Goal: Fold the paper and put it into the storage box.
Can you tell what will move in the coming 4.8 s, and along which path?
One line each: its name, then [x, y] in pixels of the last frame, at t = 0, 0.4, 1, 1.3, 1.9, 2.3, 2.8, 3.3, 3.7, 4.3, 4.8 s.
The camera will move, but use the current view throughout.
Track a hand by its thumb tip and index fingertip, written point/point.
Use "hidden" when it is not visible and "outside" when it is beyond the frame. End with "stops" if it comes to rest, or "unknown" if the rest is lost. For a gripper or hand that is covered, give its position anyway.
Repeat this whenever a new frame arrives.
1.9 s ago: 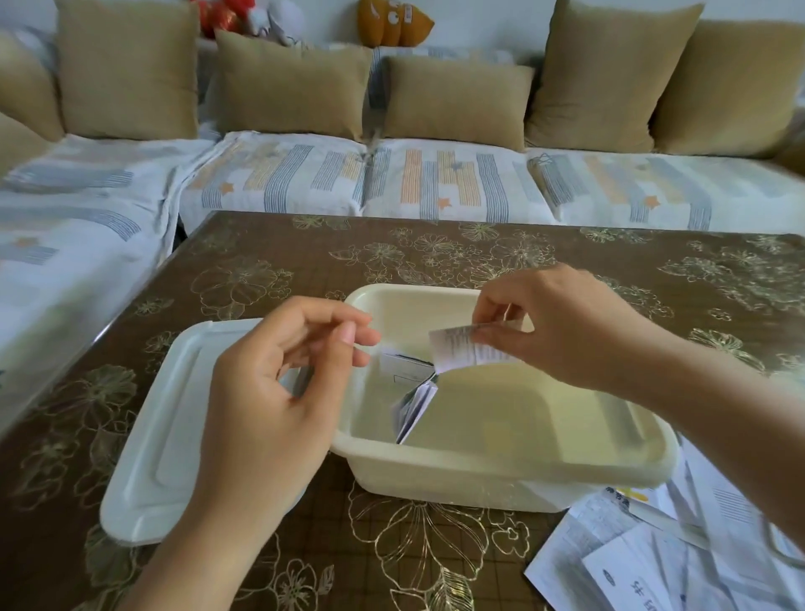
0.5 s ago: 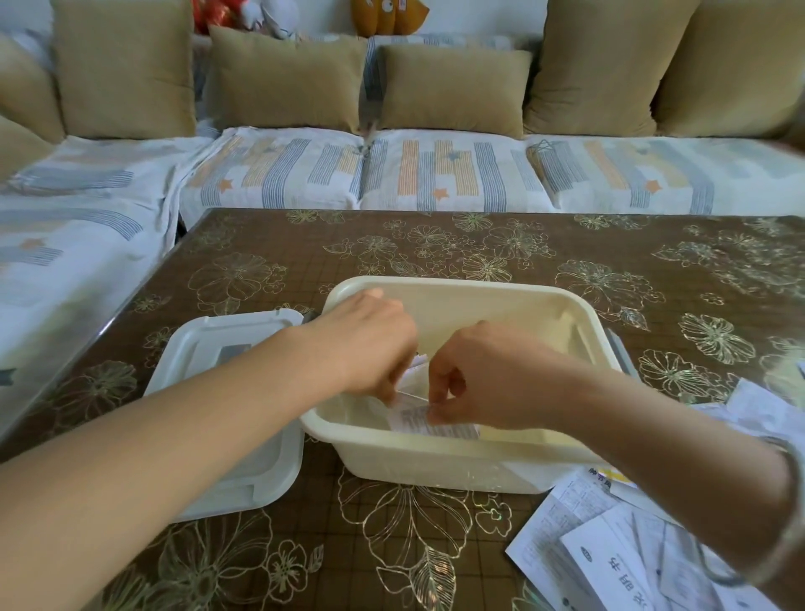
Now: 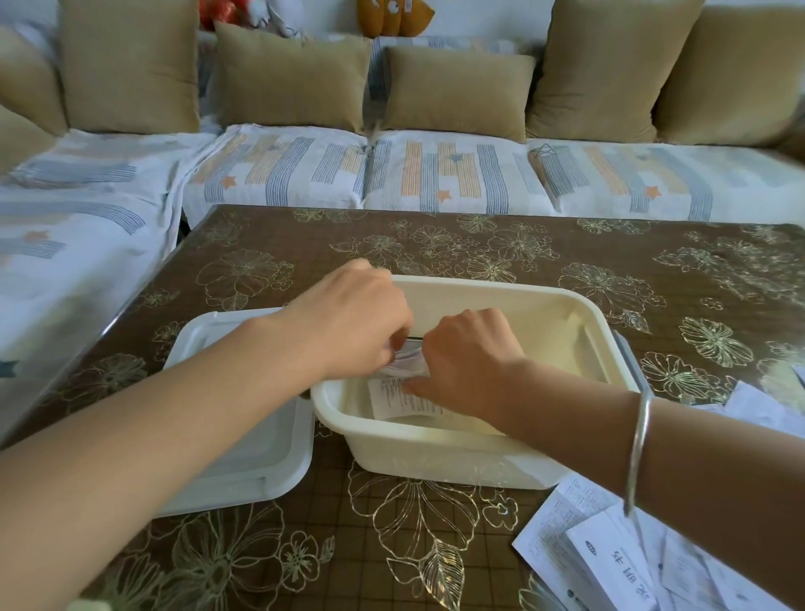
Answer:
small folded white leaflet with fine print: [402, 397] [396, 414] stops
white leaflet with oval logo: hidden hidden [789, 546] [789, 546] outside outside outside outside outside outside outside
bunch of folded leaflets: [406, 359] [417, 376] stops
left hand: [406, 340]/[409, 337] [387, 315]/[387, 322] [484, 375]/[480, 388] [520, 520]/[526, 525] outside outside outside outside outside outside outside
right hand: [391, 370]/[427, 354] [393, 401]/[463, 368] [581, 370]/[592, 398] [717, 580]/[715, 546] outside outside outside outside outside outside outside

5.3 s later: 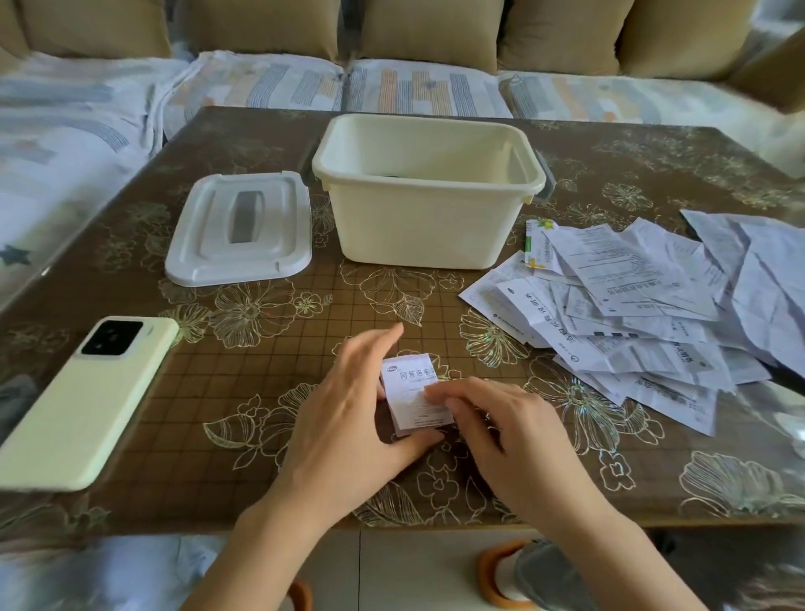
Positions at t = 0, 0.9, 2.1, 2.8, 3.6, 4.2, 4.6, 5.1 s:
small folded white leaflet with fine print: hidden hidden [373, 193] [396, 233] [348, 218] hidden hidden hidden
white leaflet with oval logo: [416, 392] [414, 391] [433, 140] [448, 159] [382, 212] [384, 205] [389, 201] hidden
bunch of folded leaflets: [394, 175] [394, 175] [394, 175] [385, 181] [376, 186] [385, 180] stops
left hand: [444, 439]/[403, 326] [421, 415]/[401, 385] [359, 126]/[390, 147] [393, 228]/[378, 212] [375, 174]/[382, 176] [378, 209]/[364, 175] [389, 200]/[367, 177] [485, 150]/[461, 164]
right hand: [450, 393]/[427, 390] [439, 379]/[436, 370] [431, 139]/[437, 133] [443, 157]/[455, 151] [376, 202]/[384, 190] [373, 202]/[405, 190] [386, 192]/[414, 189] [564, 175]/[567, 175]

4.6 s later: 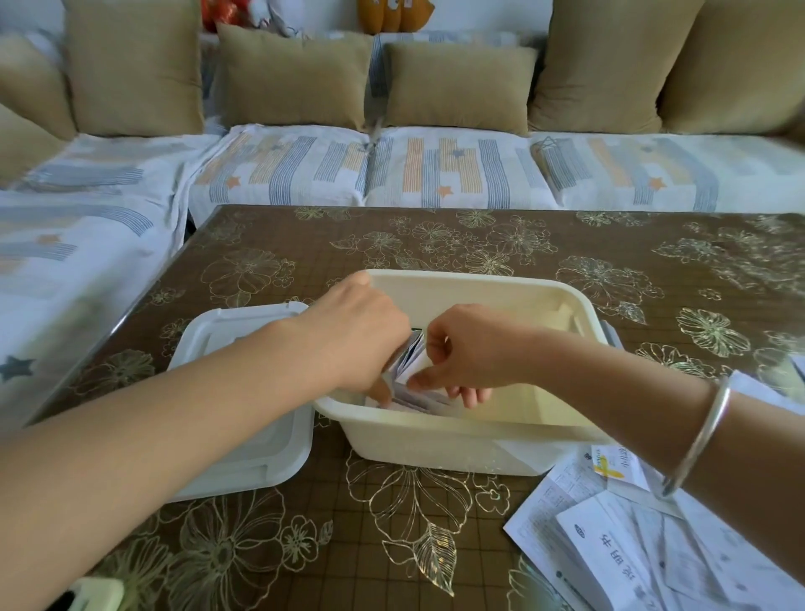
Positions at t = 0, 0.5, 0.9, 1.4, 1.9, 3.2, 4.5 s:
white leaflet with black title: [714, 483] [714, 483] [712, 490] [635, 602] outside outside outside
left hand: [410, 389]/[382, 355] [549, 392]/[512, 409] [625, 574]/[576, 596] outside/[577, 599] outside outside outside
right hand: [405, 382]/[443, 377] [667, 415]/[673, 420] [684, 556]/[719, 494] outside outside outside outside

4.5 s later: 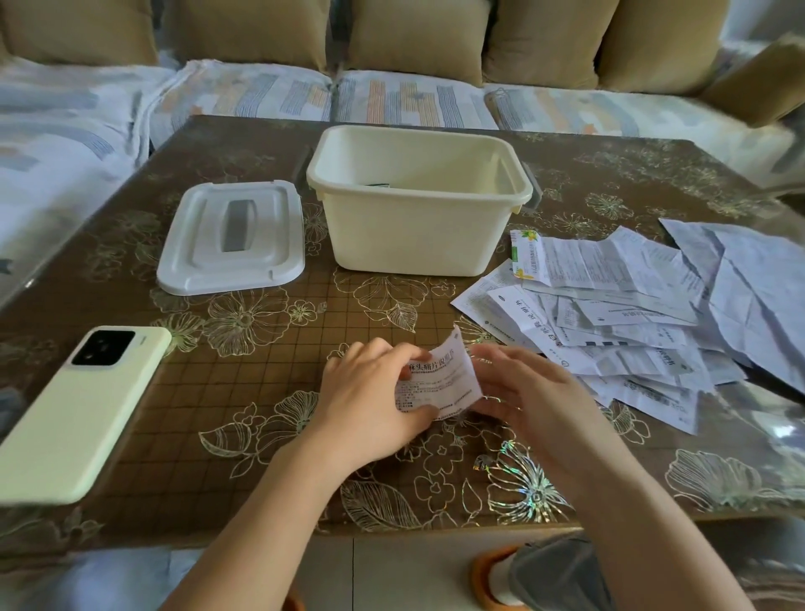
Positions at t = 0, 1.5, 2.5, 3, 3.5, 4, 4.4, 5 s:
white leaflet with black title: [439, 380] [419, 349] [423, 159] [428, 164] [391, 212] [365, 219] [370, 222] hidden
bunch of folded leaflets: [377, 185] [377, 185] [389, 210] [369, 222] [367, 205] [374, 198] [377, 189] [377, 185]
left hand: [444, 399]/[434, 341] [388, 333]/[388, 309] [388, 214]/[395, 202] [377, 211]/[365, 199] [363, 182]/[372, 189] [363, 183]/[361, 191] [370, 178]/[373, 185] [496, 181]/[486, 198]
right hand: [489, 353]/[469, 347] [430, 342]/[437, 357] [426, 154]/[436, 158] [425, 165]/[434, 164] [385, 205]/[397, 192] [379, 220]/[394, 202] [392, 206]/[407, 190] [571, 239]/[578, 229]

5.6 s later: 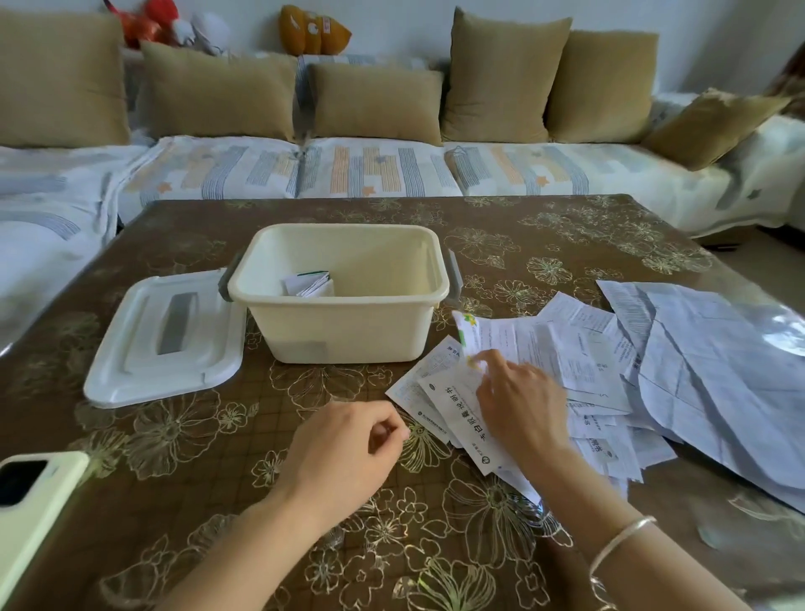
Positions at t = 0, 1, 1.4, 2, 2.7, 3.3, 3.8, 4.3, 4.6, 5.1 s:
long leaflet with yellow and green marks: [535, 349] [339, 496] [334, 518] [330, 495] [326, 484] [323, 492] [329, 501] [351, 534] stops
left hand: [409, 421]/[406, 438] [321, 448]/[326, 462] [302, 464]/[312, 465] [307, 566]/[305, 510] [306, 516]/[254, 445] [328, 533]/[334, 488] [316, 537]/[317, 531] [339, 543]/[320, 517] [336, 544]/[304, 498] [334, 541]/[337, 528]
right hand: [488, 370]/[479, 356] [441, 408]/[426, 381] [399, 542]/[373, 497] [389, 531]/[381, 505] [372, 485]/[383, 447] [347, 546]/[341, 498] [357, 509]/[379, 516] [380, 527]/[391, 480] [375, 519]/[386, 480] [344, 537]/[367, 510]

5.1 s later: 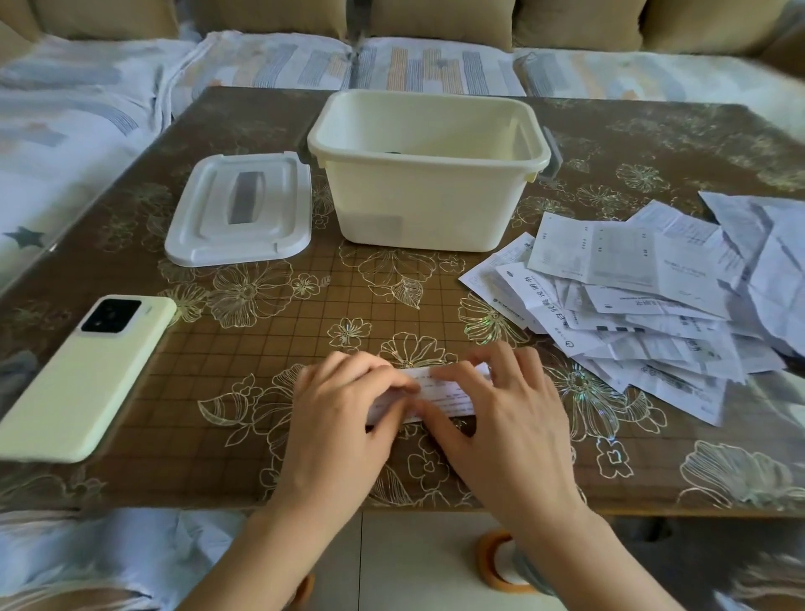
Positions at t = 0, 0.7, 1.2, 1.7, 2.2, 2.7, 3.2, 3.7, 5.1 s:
long leaflet with yellow and green marks: [430, 392] [431, 393] [431, 390] [429, 387] [395, 382] [391, 396] [394, 398] [390, 401] [451, 104]
left hand: [415, 394]/[414, 388] [374, 390]/[409, 385] [427, 404]/[421, 372] [432, 408]/[421, 370] [407, 398]/[406, 375] [380, 405]/[378, 376] [383, 410]/[379, 389] [375, 405]/[381, 385] [374, 62]/[381, 62]
right hand: [423, 394]/[443, 377] [481, 363]/[465, 341] [437, 401]/[457, 358] [461, 344]/[446, 367] [431, 431]/[401, 402] [409, 470]/[397, 417] [424, 409]/[383, 367] [424, 402]/[391, 379] [452, 98]/[452, 93]

